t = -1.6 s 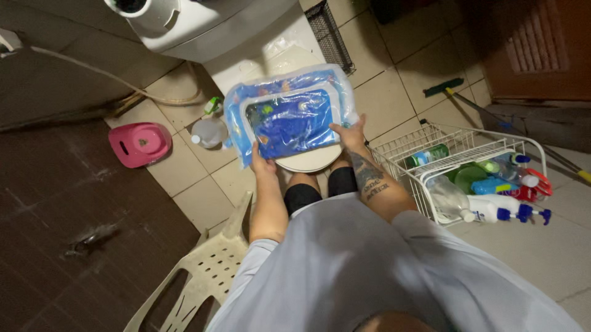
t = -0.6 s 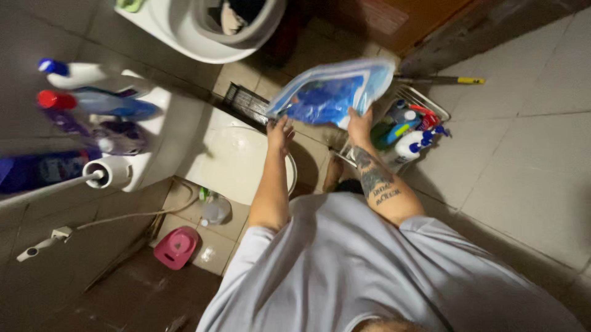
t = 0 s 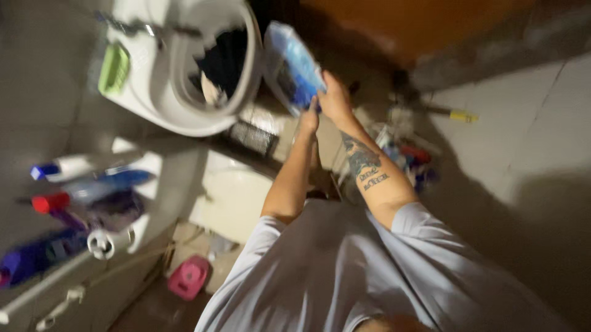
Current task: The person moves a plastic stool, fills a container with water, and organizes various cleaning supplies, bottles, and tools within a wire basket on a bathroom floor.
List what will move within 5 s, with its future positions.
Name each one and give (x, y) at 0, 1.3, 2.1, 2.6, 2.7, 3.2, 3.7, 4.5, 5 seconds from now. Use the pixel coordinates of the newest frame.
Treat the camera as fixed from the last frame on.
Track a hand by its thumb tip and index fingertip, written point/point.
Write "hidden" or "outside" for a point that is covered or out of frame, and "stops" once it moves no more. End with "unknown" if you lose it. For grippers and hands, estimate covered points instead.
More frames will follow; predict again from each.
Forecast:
left hand: (315, 94)/(309, 94) (284, 87)/(281, 87) (244, 224)/(246, 214) (216, 274)/(219, 262) (212, 279)/(214, 269) (210, 277)/(197, 274) (225, 260)/(212, 255) (241, 331)/outside outside
right hand: (320, 89)/(322, 73) (311, 109)/(312, 97) (283, 201)/(279, 190) (239, 256)/(234, 247) (233, 261)/(228, 252) (222, 251)/(216, 243) (237, 229)/(233, 221) (229, 306)/(223, 302) outside

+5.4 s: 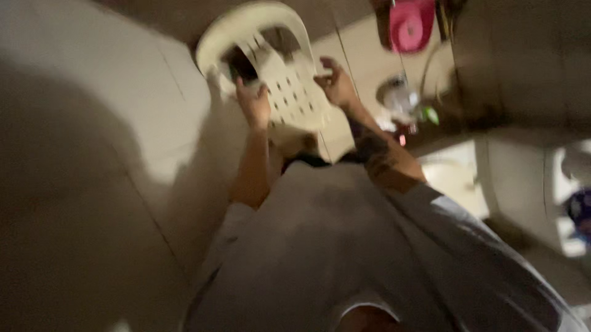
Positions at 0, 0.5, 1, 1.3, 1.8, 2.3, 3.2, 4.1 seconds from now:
cream plastic chair: (275, 78) (267, 72) (303, 71) (361, 91) (452, 133) (465, 161) (431, 240) outside
left hand: (265, 86)/(238, 80) (224, 59)/(194, 61) (265, 46)/(263, 46) (355, 70)/(349, 67) (471, 106)/(467, 99) (546, 165)/(546, 161) (433, 216)/(467, 235) (511, 328)/outside
right hand: (316, 77)/(323, 60) (282, 36)/(299, 7) (314, 45)/(335, 24) (383, 69)/(412, 58) (526, 137)/(575, 166) (474, 137)/(505, 137) (497, 292)/(531, 318) outside

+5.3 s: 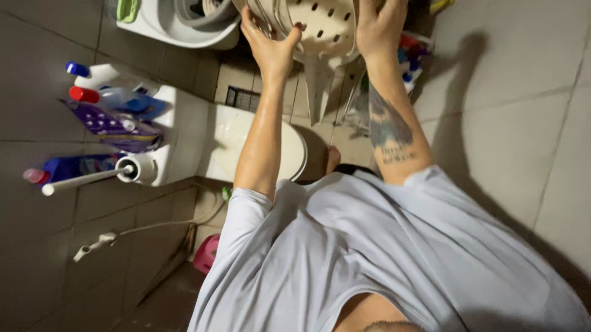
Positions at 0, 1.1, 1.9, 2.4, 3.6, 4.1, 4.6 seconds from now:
left hand: (298, 26)/(245, 5) (322, 30)/(290, 20) (303, 100)/(287, 89) (269, 180)/(253, 179) (236, 287)/(222, 289) (212, 275)/(200, 281) (211, 283)/(200, 291)
right hand: (358, 8)/outside (364, 8)/(362, 15) (335, 85)/(338, 83) (293, 133)/(293, 130) (231, 254)/(231, 251) (203, 245)/(202, 242) (202, 259)/(201, 256)

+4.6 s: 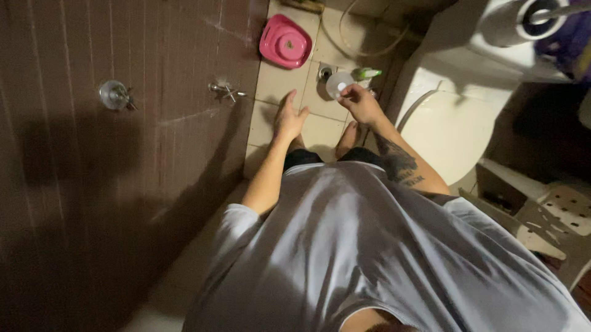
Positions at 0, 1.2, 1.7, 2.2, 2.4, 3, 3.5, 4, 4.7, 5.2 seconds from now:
pink plastic potty: (285, 41) (285, 41) (286, 49) (287, 53) (287, 59) (282, 87) (271, 82) (270, 83) (272, 89) (273, 82)
chrome cross-shaped faucet handle: (224, 91) (224, 91) (224, 91) (224, 91) (224, 91) (224, 91) (224, 91) (229, 87) (220, 78) hidden
left hand: (307, 111)/(293, 91) (281, 79)/(272, 66) (278, 86)/(270, 72) (277, 91)/(268, 77) (277, 94)/(268, 81) (260, 90)/(246, 82) (236, 92)/(218, 89) (236, 96)/(225, 92) (262, 88)/(259, 84) (260, 91)/(254, 89)
right hand: (340, 100)/(343, 96) (296, 83)/(296, 71) (292, 80)/(291, 78) (297, 89)/(294, 85) (292, 90)/(292, 88) (285, 84)/(286, 83) (289, 63)/(287, 66) (294, 66)/(290, 67) (276, 78)/(275, 81) (265, 105)/(261, 101)

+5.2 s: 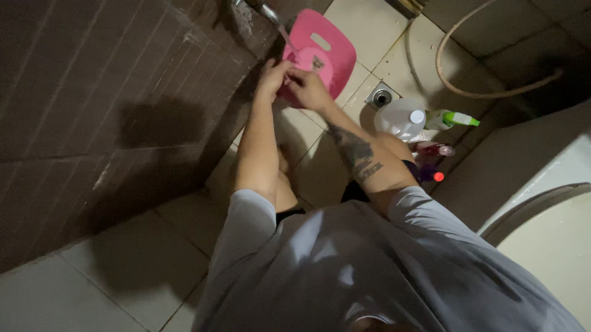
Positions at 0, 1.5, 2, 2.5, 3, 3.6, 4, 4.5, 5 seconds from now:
pink plastic potty: (317, 58) (320, 77) (326, 72) (306, 57) (302, 95) (314, 97) (309, 104) (353, 92) outside
left hand: (290, 62)/(280, 59) (303, 57)/(301, 61) (320, 68)/(310, 68) (314, 71)/(307, 70) (295, 69)/(293, 69) (277, 47)/(276, 46) unknown
right hand: (290, 82)/(285, 73) (348, 66)/(346, 66) (348, 66)/(352, 60) (315, 108)/(311, 99) (322, 70)/(313, 54) (332, 63)/(340, 69) (316, 73)/(331, 76) (391, 73)/(384, 84) outside

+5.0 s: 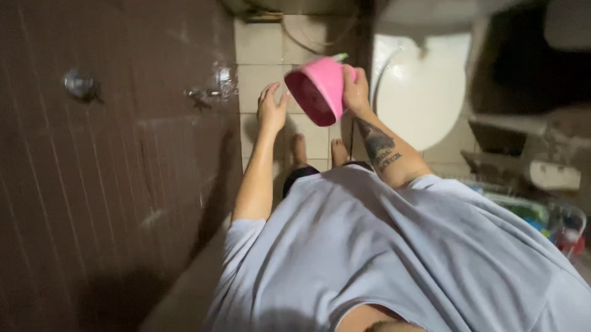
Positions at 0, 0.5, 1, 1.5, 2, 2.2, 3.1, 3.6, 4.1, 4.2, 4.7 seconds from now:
pink plastic potty: (319, 90) (384, 118) (432, 140) (527, 151) outside outside outside outside outside stops
left hand: (287, 101)/(277, 92) (329, 107)/(324, 93) (387, 142)/(388, 124) (469, 159)/(491, 137) (523, 152)/(536, 143) (535, 146)/(550, 135) outside outside outside outside outside
right hand: (346, 74)/(347, 79) (385, 111)/(392, 112) (416, 148)/(425, 147) (484, 160)/(495, 155) (548, 157)/(558, 152) (560, 147)/(573, 142) outside outside outside outside outside

